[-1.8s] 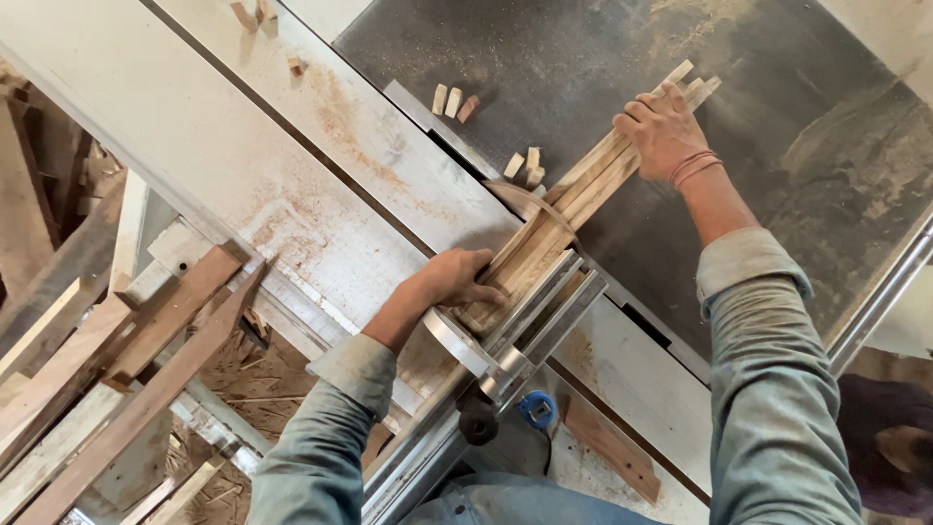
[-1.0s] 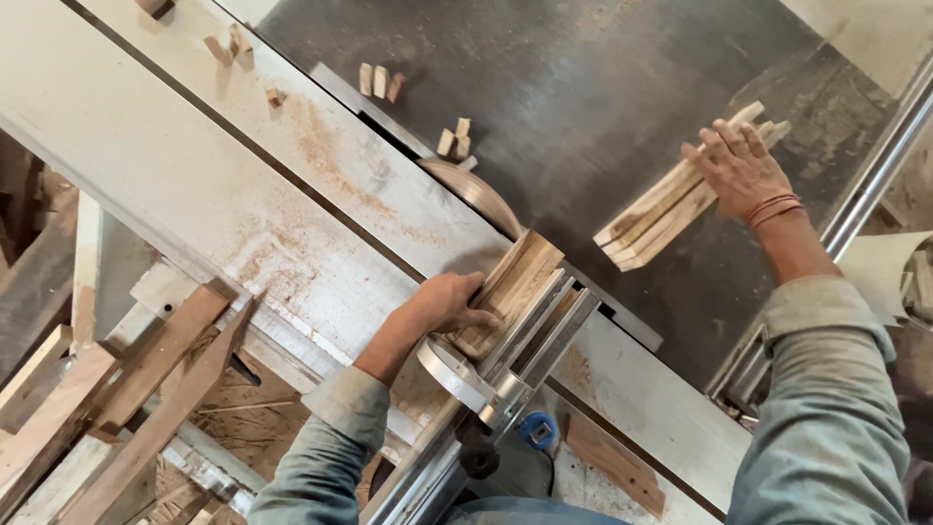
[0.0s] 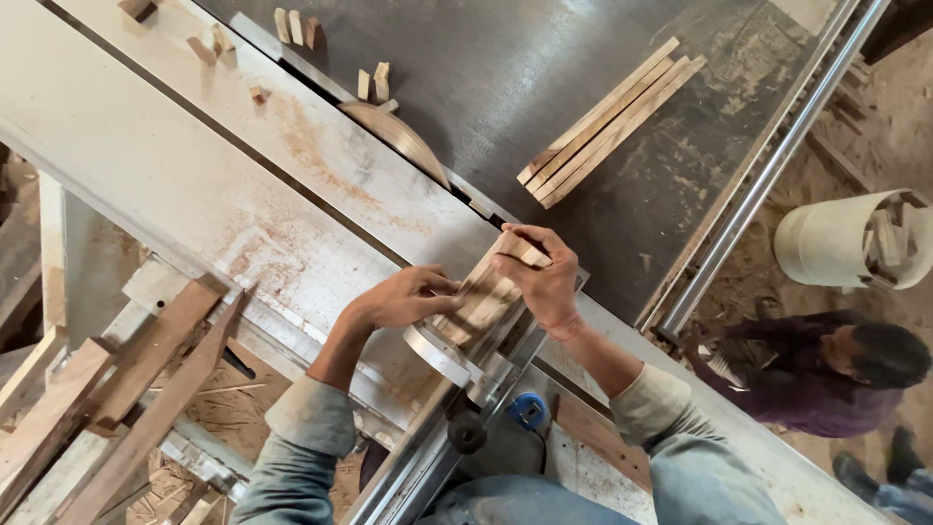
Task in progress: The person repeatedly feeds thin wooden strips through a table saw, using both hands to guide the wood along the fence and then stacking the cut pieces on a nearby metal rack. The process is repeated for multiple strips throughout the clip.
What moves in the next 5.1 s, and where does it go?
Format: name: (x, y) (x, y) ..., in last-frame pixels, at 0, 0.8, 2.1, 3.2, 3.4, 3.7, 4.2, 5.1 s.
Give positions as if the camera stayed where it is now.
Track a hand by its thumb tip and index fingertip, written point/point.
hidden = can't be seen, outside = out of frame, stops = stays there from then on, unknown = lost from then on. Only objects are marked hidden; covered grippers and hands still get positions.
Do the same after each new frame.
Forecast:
bundle of pale wooden strips: (609, 125) (609, 125) (519, 221) (511, 232) (514, 232) (514, 241) (515, 243) (496, 274)
bundle of short wooden pieces: (488, 289) (739, 284) hidden hidden hidden hidden hidden hidden
left hand: (458, 303)/(460, 295) (452, 303)/(483, 300) (459, 281)/(458, 270) (472, 319)/(453, 294) stops
right hand: (493, 257)/(507, 230) (761, 246)/(776, 243) (542, 155)/(607, 128) (592, 191)/(574, 142) (593, 187)/(561, 134) (585, 186)/(544, 152) (585, 191)/(552, 159) (591, 178)/(570, 145)

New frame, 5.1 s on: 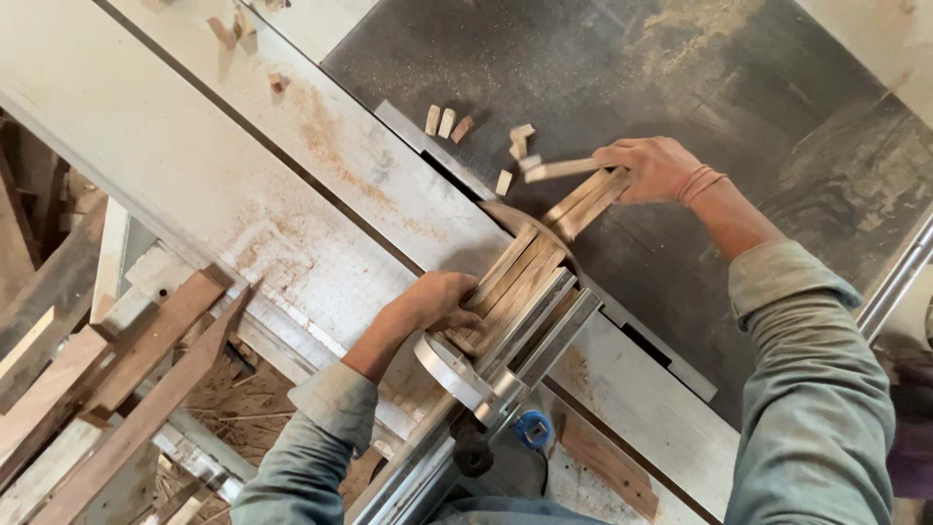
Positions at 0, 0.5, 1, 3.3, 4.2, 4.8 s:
bundle of long reddish and pale strips: (153, 416) (153, 416) (153, 416) (153, 416) outside outside
sliding saw table with metal fence: (343, 284) (341, 278) (337, 276) outside stops
left hand: (485, 331)/(461, 305) (482, 326)/(461, 300) (486, 330)/(462, 301) outside outside outside
right hand: (616, 195)/(597, 159) outside unknown

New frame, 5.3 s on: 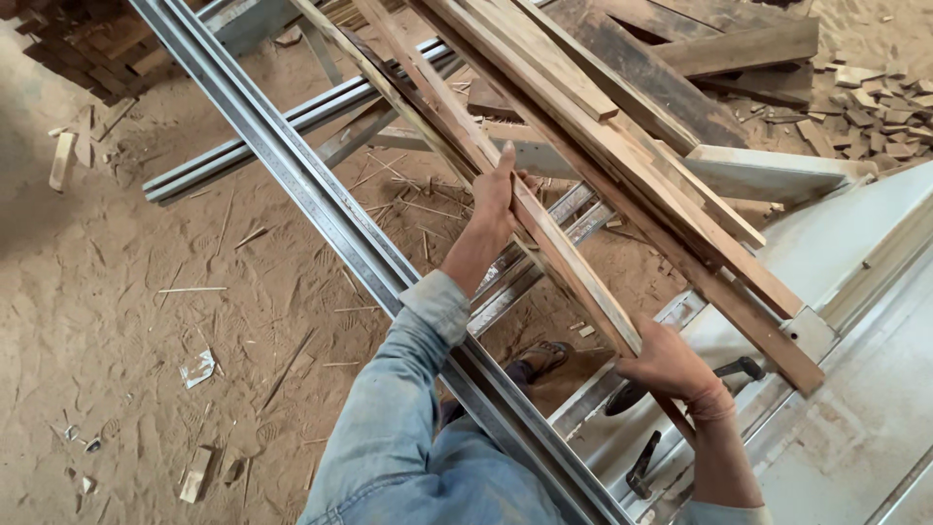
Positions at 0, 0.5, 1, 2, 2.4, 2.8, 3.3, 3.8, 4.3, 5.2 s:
bundle of long reddish and pale strips: (503, 182) (437, 204) (417, 195) (440, 217) (450, 227) (437, 215) (413, 194) (426, 200) stops
long reddish wooden strip: hidden hidden (565, 178) (565, 178) (565, 178) (565, 178) (532, 156) (512, 144) (527, 169) (545, 189)
left hand: (507, 145)/(519, 168) (434, 172)/(448, 186) (527, 320)/(535, 286) (556, 334)/(528, 322) (602, 386)/(585, 363) (586, 395)/(588, 369) (586, 393)/(604, 363) (607, 329)/(600, 312) (522, 162)/(541, 132) (562, 179)/(546, 165)
right hand: (621, 361)/(628, 328) (580, 356)/(582, 314) (557, 349)/(564, 335) (643, 444)/(652, 438) (640, 446)/(653, 436) (668, 417)/(674, 396) (648, 271)/(661, 242) (646, 301)/(647, 278) (643, 303)/(644, 276) (658, 324)/(665, 313)

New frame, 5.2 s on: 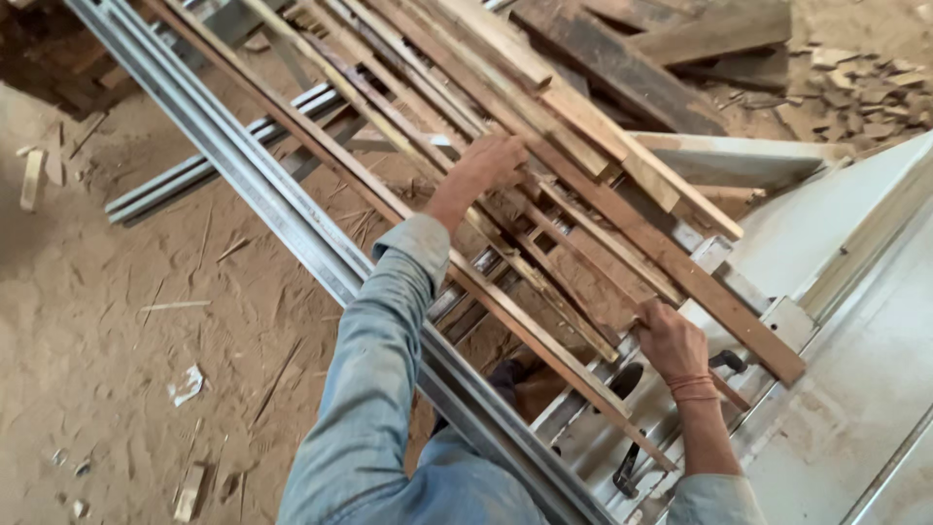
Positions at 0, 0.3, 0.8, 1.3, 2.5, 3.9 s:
bundle of long reddish and pale strips: (401, 216) (401, 216) (401, 216) (391, 203) (457, 268) (442, 258)
long reddish wooden strip: (510, 197) (518, 214) (472, 226) (405, 210) hidden hidden
long yellowish wooden strip: (423, 163) (423, 163) (423, 163) (423, 163) (423, 163) (430, 236)
left hand: (535, 181)/(518, 167) (527, 220)/(525, 204) (480, 240)/(474, 236) (462, 268)/(465, 252) (492, 352)/(543, 290) (476, 326)/(499, 282)
right hand: (638, 323)/(644, 311) (634, 330)/(638, 323) (605, 361)/(610, 349) (580, 368)/(586, 358) (670, 455)/(695, 440) outside

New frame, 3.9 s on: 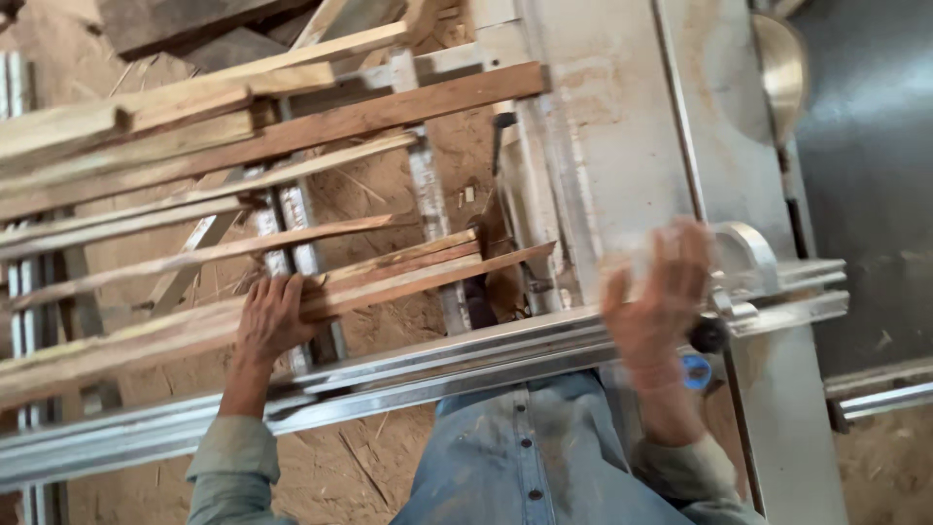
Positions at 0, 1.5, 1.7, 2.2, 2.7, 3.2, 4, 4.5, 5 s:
bundle of long reddish and pale strips: (233, 324) (635, 270) (608, 277) (607, 283) (602, 289) (595, 292) (601, 289) (594, 290) (524, 308)
curved metal flip stop: (736, 262) (787, 288) (779, 271) (814, 277) stops
sliding saw table with metal fence: (634, 168) (634, 168) (634, 168) (634, 168) (626, 164) (616, 163) (619, 161) (619, 158) (670, 129)
left hand: (334, 322)/(302, 279) (640, 287)/(626, 256) (572, 286)/(563, 264) (521, 318)/(518, 288) (518, 325)/(506, 301) (519, 322)/(509, 293) (517, 324)/(502, 300) (503, 330)/(517, 283) (515, 326)/(530, 293)
right hand: (624, 264)/(652, 228) (761, 355)/(776, 298) (771, 304)/(745, 262) (691, 254)/(693, 238) (687, 258)/(690, 246) (681, 274)/(693, 252) (675, 269)/(696, 240) (677, 255)/(698, 248) (576, 320)/(583, 259)

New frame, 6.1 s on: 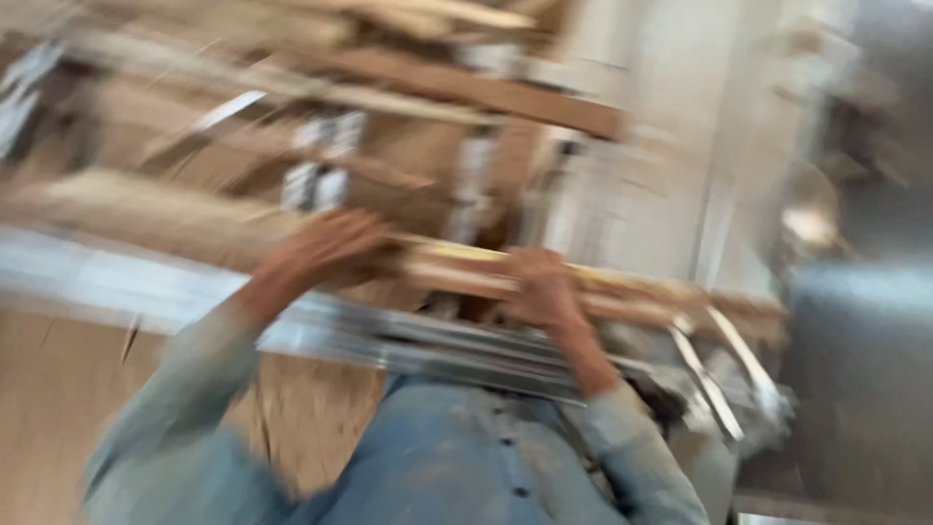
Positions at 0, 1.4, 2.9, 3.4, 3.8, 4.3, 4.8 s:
bundle of long reddish and pale strips: (408, 260) (894, 392) (785, 375) (776, 368) (760, 369) (813, 370) (821, 376)
left hand: (381, 273)/(376, 244) (739, 380)/(725, 322) (649, 342)/(661, 325) (650, 344)/(662, 327) (650, 344)/(662, 328) (652, 348)/(655, 320) (653, 348)/(657, 320)
right hand: (510, 292)/(508, 262) outside/(919, 381) (860, 381)/outside unknown

